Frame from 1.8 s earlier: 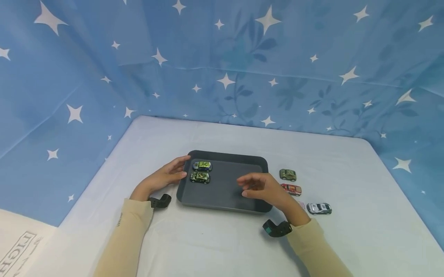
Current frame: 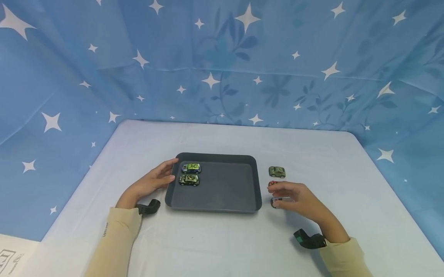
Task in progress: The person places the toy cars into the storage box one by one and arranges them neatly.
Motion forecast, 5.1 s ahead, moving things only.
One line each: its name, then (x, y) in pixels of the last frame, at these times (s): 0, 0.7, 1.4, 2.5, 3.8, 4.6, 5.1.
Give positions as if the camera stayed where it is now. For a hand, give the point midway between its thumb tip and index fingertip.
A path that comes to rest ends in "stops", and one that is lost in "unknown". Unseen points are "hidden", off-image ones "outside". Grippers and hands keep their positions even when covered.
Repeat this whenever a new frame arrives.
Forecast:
white and dark green toy car: (307, 204) (307, 204) (307, 204) (309, 203) (306, 199) (305, 196) (298, 195)
right hand: (275, 197) (296, 192) (306, 192) (309, 202) (309, 203) (306, 197) (300, 197)

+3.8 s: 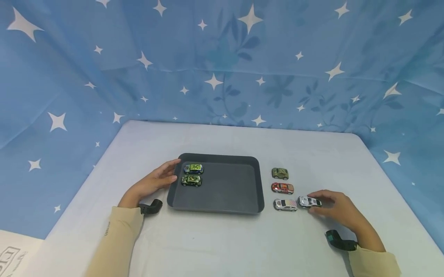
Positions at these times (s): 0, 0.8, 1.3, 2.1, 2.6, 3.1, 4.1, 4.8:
white and dark green toy car: (309, 202) (308, 198) (301, 197) (292, 193) (287, 191) (281, 190) (264, 186) (251, 188)
right hand: (312, 205) (309, 199) (303, 199) (294, 195) (289, 193) (282, 191) (267, 189) (254, 190)

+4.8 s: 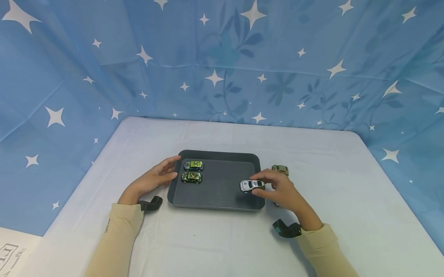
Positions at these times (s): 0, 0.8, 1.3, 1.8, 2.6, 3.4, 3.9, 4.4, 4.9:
white and dark green toy car: (253, 185) (240, 187) (230, 188) (223, 189) (212, 188) (205, 188) (199, 190) (195, 190) (192, 190)
right hand: (255, 187) (241, 189) (232, 190) (224, 191) (213, 190) (206, 190) (200, 191) (196, 191) (193, 191)

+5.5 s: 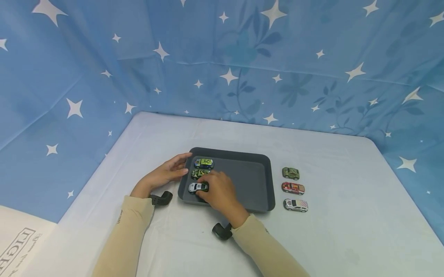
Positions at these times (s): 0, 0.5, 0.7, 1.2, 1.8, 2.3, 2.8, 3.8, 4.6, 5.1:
right hand: (200, 189) (200, 191) (200, 190) (203, 190) (210, 192) (220, 193) (231, 194) (253, 192) (272, 188) (286, 183)

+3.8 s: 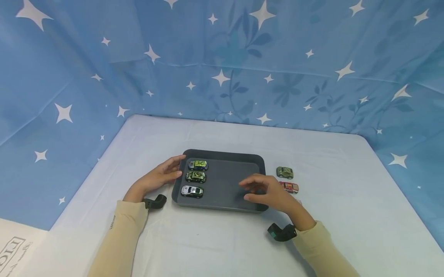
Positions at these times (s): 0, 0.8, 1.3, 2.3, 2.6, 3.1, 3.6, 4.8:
right hand: (247, 193) (266, 187) (280, 182) (293, 174) (295, 172) (294, 172) (290, 172) (291, 169)

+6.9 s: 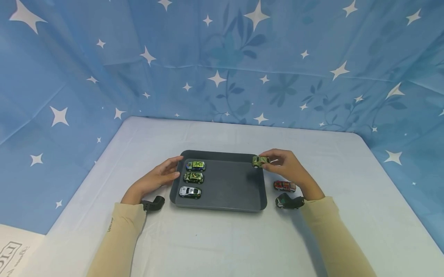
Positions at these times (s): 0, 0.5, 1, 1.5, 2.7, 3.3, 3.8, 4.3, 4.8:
olive camouflage toy car: (260, 162) (250, 161) (242, 161) (235, 161) (225, 164) (222, 166) stops
right hand: (264, 162) (254, 161) (245, 162) (239, 162) (228, 164) stops

